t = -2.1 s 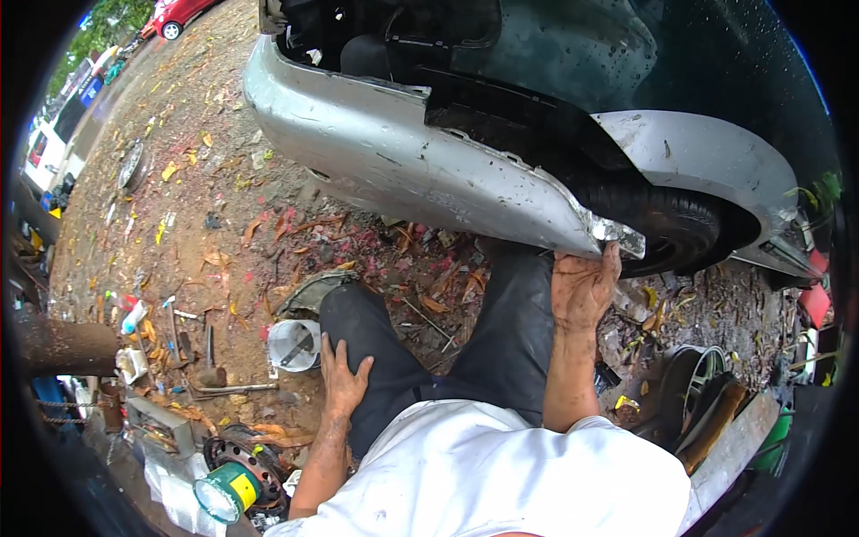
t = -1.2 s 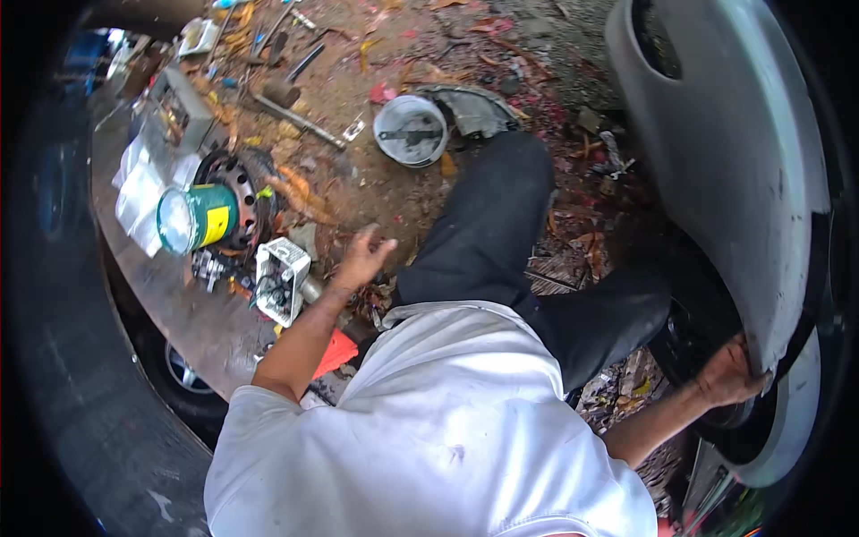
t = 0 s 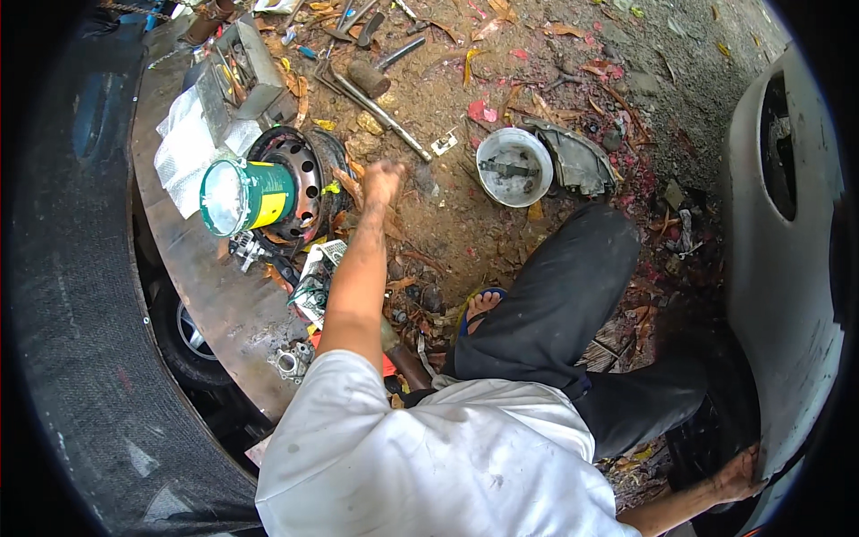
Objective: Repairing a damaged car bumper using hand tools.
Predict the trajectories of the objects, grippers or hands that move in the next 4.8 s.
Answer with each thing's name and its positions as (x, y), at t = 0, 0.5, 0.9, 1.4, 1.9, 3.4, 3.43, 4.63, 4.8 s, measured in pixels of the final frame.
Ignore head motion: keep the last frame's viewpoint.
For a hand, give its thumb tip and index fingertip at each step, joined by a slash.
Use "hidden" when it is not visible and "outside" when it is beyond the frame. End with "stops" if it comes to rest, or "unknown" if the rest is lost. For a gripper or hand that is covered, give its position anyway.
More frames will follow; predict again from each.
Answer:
silver car bumper: (792, 275) (788, 291) (793, 270) (785, 268) (814, 362) stops
rusty L-shaped socket wrench: hidden hidden hidden (366, 90) (703, 359) hidden hidden hidden hidden
left hand: (405, 166)/(393, 165) (385, 131)/(385, 137) (371, 93)/(370, 100) (407, 121)/(404, 126) (674, 312)/(664, 311) unknown
right hand: (765, 476)/(770, 454) (749, 495)/(757, 471) (754, 486)/(764, 464) (749, 469)/(758, 447) (742, 506)/(777, 452) unknown

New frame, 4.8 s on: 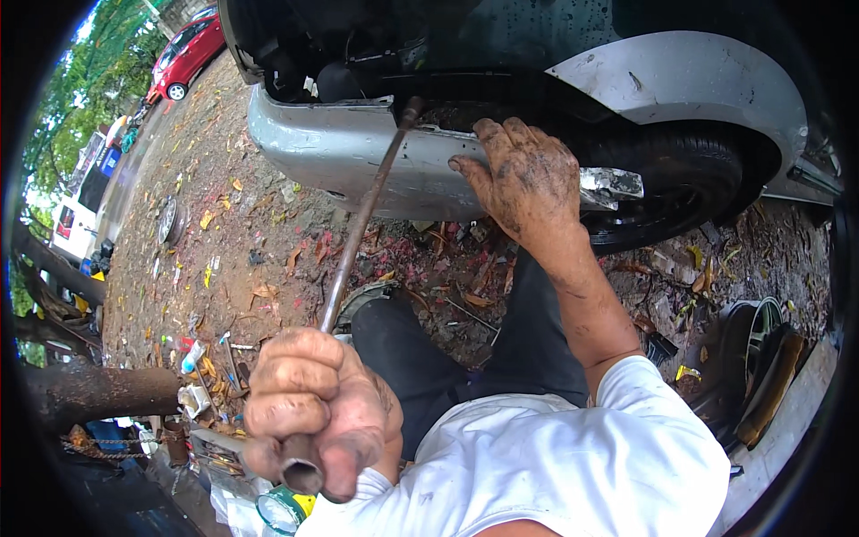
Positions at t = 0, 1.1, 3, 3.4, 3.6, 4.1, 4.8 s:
silver car bumper: (403, 166) (392, 158) hidden (419, 159) (417, 145) (407, 151) (405, 151)
rusty L-shaped socket wrench: (346, 262) (391, 253) hidden hidden hidden hidden hidden
steel T-handle socket wrench: (513, 331) (513, 331) (513, 331) (513, 331) (528, 323) (515, 323) (421, 297)
left hand: (350, 511)/(251, 453) (436, 459)/(414, 426) (319, 367)/(310, 365) (499, 362)/(498, 362) (502, 363)/(499, 365) (486, 354)/(481, 353) (396, 340)/(362, 346)

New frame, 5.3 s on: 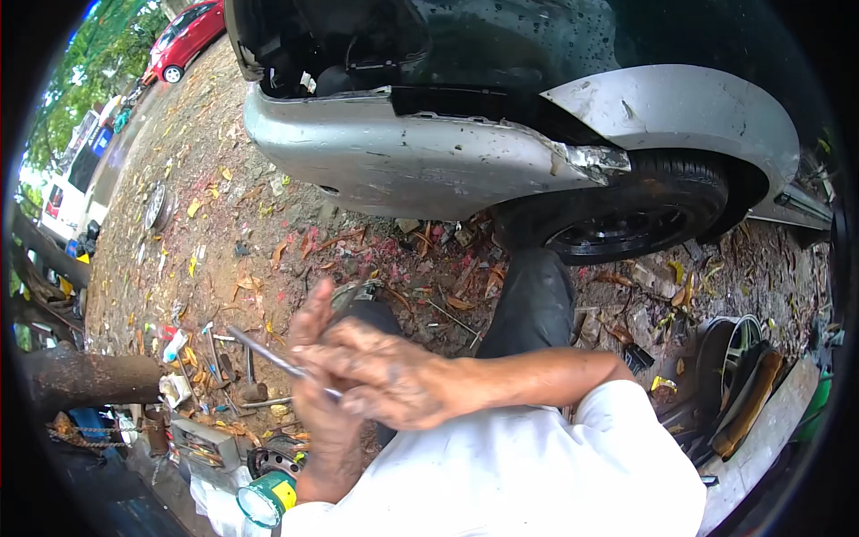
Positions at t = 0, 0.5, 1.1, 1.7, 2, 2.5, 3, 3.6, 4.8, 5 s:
silver car bumper: (400, 158) (405, 156) (401, 173) (401, 174) (402, 174) (403, 177) (402, 172) stops
steel T-handle socket wrench: (295, 369) (265, 288) (372, 214) (385, 207) (390, 192) (383, 186) (367, 200) (377, 181) (395, 186) (392, 195)
left hand: (331, 381)/(301, 309) (207, 428)/(190, 395) (297, 335)/(273, 315) (323, 333)/(304, 317) (341, 330)/(333, 327) (356, 365)/(338, 349) (274, 362)/(334, 349) (345, 349)/(335, 329) (215, 318)/(270, 308) (216, 384)/(191, 323)
right hand: (347, 413)/(306, 354) (506, 152)/(525, 121) (492, 177)/(514, 158) (489, 177)/(516, 153) stops

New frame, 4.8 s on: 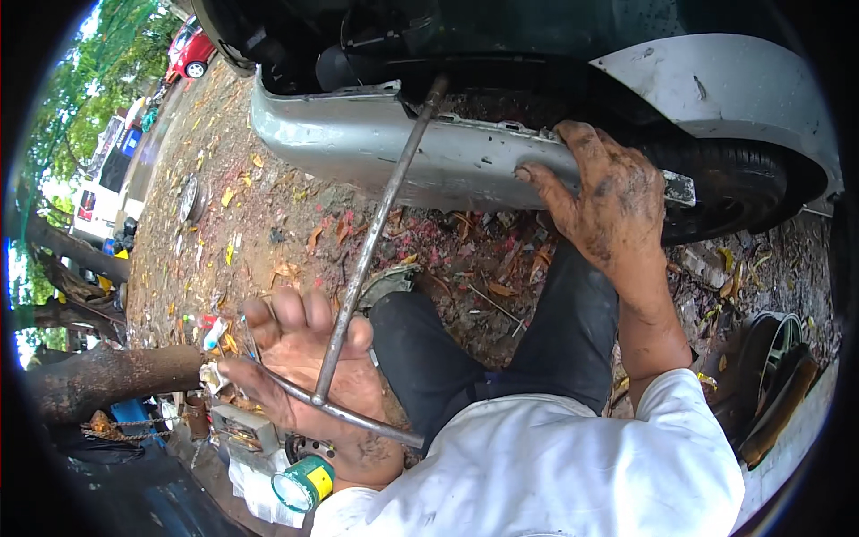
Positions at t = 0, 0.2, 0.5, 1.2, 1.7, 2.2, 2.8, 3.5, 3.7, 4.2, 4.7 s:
steel T-handle socket wrench: (374, 231) (370, 234) (375, 219) (378, 227) (362, 224) (347, 225) (338, 224) (354, 237) (361, 249) (375, 247) (359, 235)
left hand: (215, 362)/(270, 347) (224, 427)/(196, 363) (397, 424)/(365, 376) (297, 470)/(230, 372) (342, 402)/(278, 391) (267, 387)/(273, 345) (240, 380)/(270, 333) (263, 380)/(297, 323) (314, 433)/(325, 389) (276, 366)/(317, 325) (330, 400)/(304, 380)
right hand: (534, 165)/(564, 131) (531, 167)/(561, 131) (530, 167)/(559, 134) (530, 165)/(560, 138) (525, 165)/(557, 145) (528, 161)/(558, 137) (526, 163)/(556, 138) (529, 161)/(556, 123) (528, 159)/(557, 118) (531, 156)/(560, 116) (524, 157)/(552, 117)

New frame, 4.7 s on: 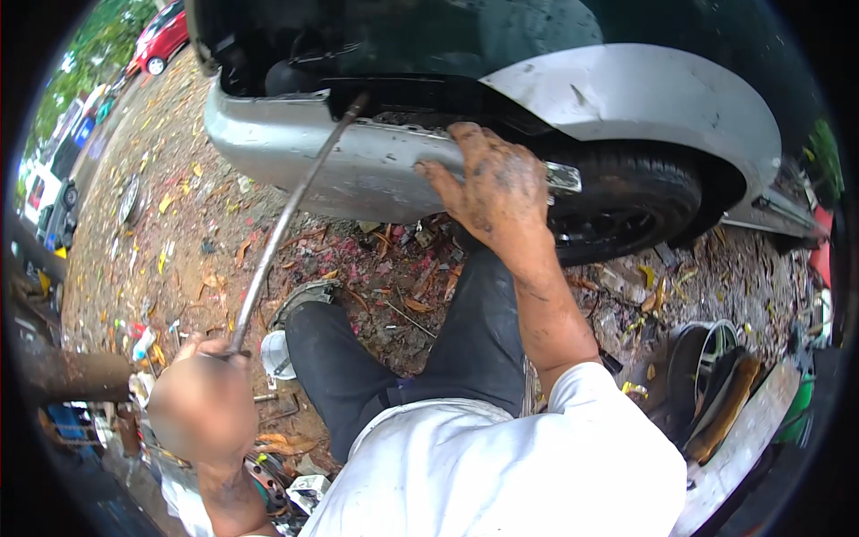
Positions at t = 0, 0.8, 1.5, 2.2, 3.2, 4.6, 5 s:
steel T-handle socket wrench: (286, 217) (289, 219) (299, 231) (273, 237) (284, 221) (292, 213) (297, 217)
left hand: (247, 361)/(227, 347) (242, 345)/(285, 373) (214, 339)/(281, 389) (232, 355)/(303, 363) (422, 90)/(410, 71) (399, 82)/(396, 78) (405, 55)/(404, 54)
right hand: (431, 165)/(459, 133) (435, 165)/(461, 133) (436, 164)/(463, 132) (408, 209)/(423, 129) (261, 356)/(266, 317) (240, 355)/(265, 300) (247, 355)/(272, 301)

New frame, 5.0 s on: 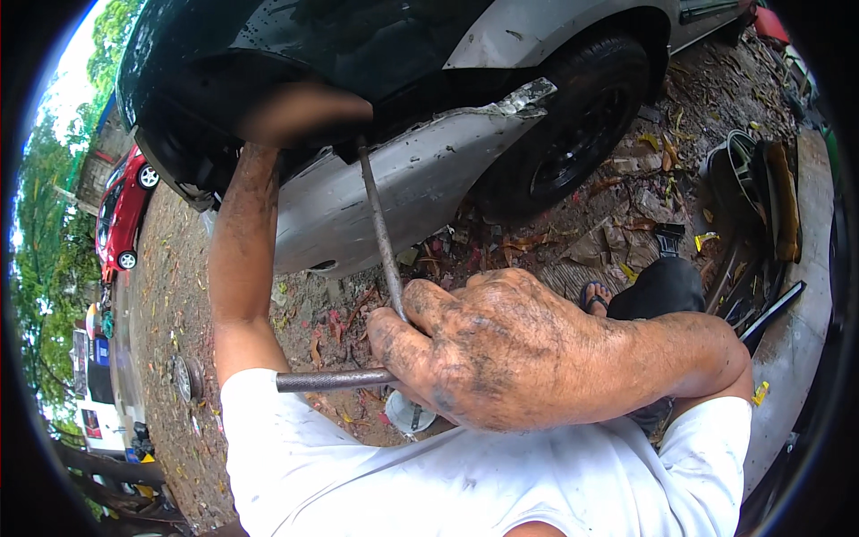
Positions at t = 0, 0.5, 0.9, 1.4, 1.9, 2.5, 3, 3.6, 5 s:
steel T-handle socket wrench: (384, 244) (382, 244) (381, 249) (383, 241) (377, 239) (378, 250) (381, 251) (383, 254) (393, 276)
left hand: (354, 94)/(348, 97) (304, 99)/(316, 91) (309, 111)/(309, 112) (290, 100)/(277, 81) (257, 149)/(241, 116) (289, 114)/(274, 78) (367, 123)/(363, 120) (365, 124)/(361, 119) (362, 109)/(351, 102)
right hand: (413, 389)/(407, 326) (417, 393)/(408, 333) (418, 379)/(404, 330) (422, 372)/(410, 328) (417, 376)/(406, 322) (421, 379)/(401, 325) (457, 386)/(411, 343) (458, 382)/(426, 357) (443, 382)/(392, 323)

